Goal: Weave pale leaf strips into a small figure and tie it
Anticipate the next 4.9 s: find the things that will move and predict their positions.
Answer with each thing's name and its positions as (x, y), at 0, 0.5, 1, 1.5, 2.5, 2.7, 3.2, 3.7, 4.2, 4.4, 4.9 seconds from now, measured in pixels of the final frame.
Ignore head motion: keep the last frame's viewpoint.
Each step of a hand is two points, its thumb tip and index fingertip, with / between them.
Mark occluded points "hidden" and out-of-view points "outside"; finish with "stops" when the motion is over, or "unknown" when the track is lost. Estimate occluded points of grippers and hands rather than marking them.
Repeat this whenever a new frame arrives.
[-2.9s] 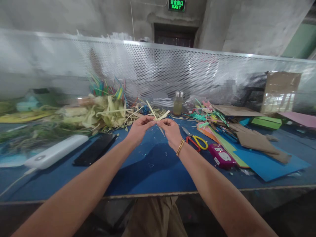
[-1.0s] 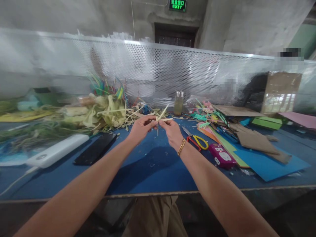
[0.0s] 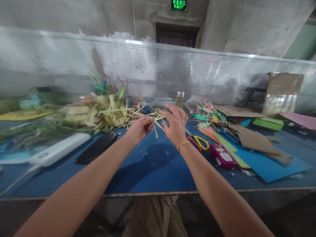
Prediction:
left hand: (155, 120)/(153, 120) (157, 121)/(155, 122) (159, 122)/(158, 120) (159, 124)/(159, 121) (155, 123)/(157, 120) (157, 125)/(158, 119) (158, 126)/(159, 115) (159, 126)/(160, 116) (159, 121)/(159, 119) (159, 122)/(159, 119) (153, 115)/(150, 117)
right hand: (164, 122)/(159, 112) (159, 123)/(156, 123) (160, 120)/(160, 123) (160, 121)/(165, 118) (159, 120)/(161, 126) (159, 121)/(159, 125) (158, 120)/(157, 124) (159, 118)/(160, 125) (159, 119)/(160, 123) (158, 120)/(161, 125) (158, 123)/(163, 120)

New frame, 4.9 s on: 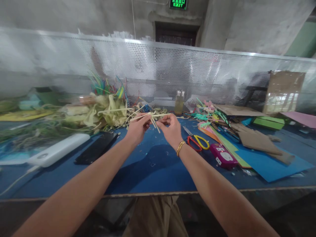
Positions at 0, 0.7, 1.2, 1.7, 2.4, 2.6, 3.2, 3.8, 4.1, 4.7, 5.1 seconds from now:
pale woven leaf-strip figure: (152, 117) (153, 117) (157, 118) (157, 119) (158, 120) (158, 120) (158, 120) (160, 125) (159, 126) (160, 127) (158, 124)
left hand: (152, 115)/(150, 116) (154, 118)/(151, 118) (157, 120)/(155, 119) (158, 121)/(157, 120) (159, 123)/(159, 120) (158, 123)/(159, 121) (159, 123)/(159, 119) (162, 126)/(161, 125) (161, 126)/(159, 126) (163, 128)/(161, 129) (160, 123)/(159, 124)
right hand: (157, 123)/(163, 119) (157, 122)/(153, 122) (160, 120)/(162, 126) (157, 123)/(159, 127) (159, 123)/(160, 128) (160, 124)/(161, 127) (160, 121)/(162, 125) (160, 119)/(164, 124) (166, 114)/(171, 122) (168, 113)/(171, 121) (170, 113)/(172, 119)

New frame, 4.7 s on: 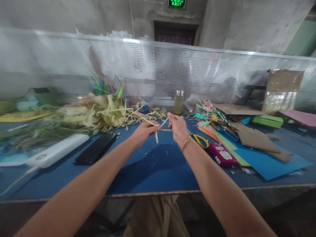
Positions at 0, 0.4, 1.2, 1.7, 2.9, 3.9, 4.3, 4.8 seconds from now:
pale woven leaf-strip figure: (159, 127) (158, 124) (160, 135) (159, 128) (161, 121) (156, 125) (156, 124) (159, 124)
left hand: (163, 128)/(160, 129) (160, 123)/(158, 124) (164, 133)/(164, 135) (163, 127)/(161, 129) (141, 114)/(145, 112) (159, 126)/(157, 126) (159, 125)/(156, 124) (161, 127)/(159, 124)
right hand: (167, 113)/(170, 121) (169, 113)/(171, 119) (161, 120)/(163, 122) (167, 114)/(168, 115) (163, 122)/(162, 124) (162, 120)/(166, 118) (164, 118)/(169, 118) (163, 120)/(164, 120)

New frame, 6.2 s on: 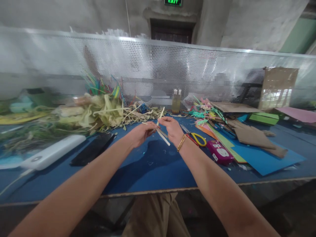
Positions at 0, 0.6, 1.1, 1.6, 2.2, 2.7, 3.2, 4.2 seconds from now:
pale woven leaf-strip figure: (157, 126) (156, 121) (155, 120) (158, 121) (155, 122) (156, 125) (156, 126) (158, 122)
left hand: (158, 127)/(157, 128) (157, 125)/(156, 120) (155, 122)/(157, 121) (158, 122)/(159, 118) (157, 122)/(157, 121) (158, 122)/(157, 124) (159, 126)/(157, 127) (158, 125)/(159, 123)

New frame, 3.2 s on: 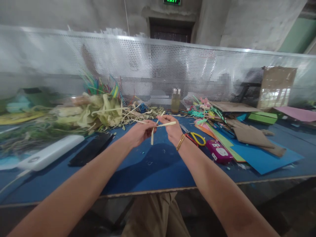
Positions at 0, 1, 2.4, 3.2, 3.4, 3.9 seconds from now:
pale woven leaf-strip figure: (155, 126) (157, 121) (154, 119) (156, 123) stops
left hand: (158, 125)/(156, 127) (157, 125)/(158, 123) (155, 121)/(154, 121) (156, 121)/(156, 121) (157, 121)/(157, 123) (158, 124)/(154, 124)

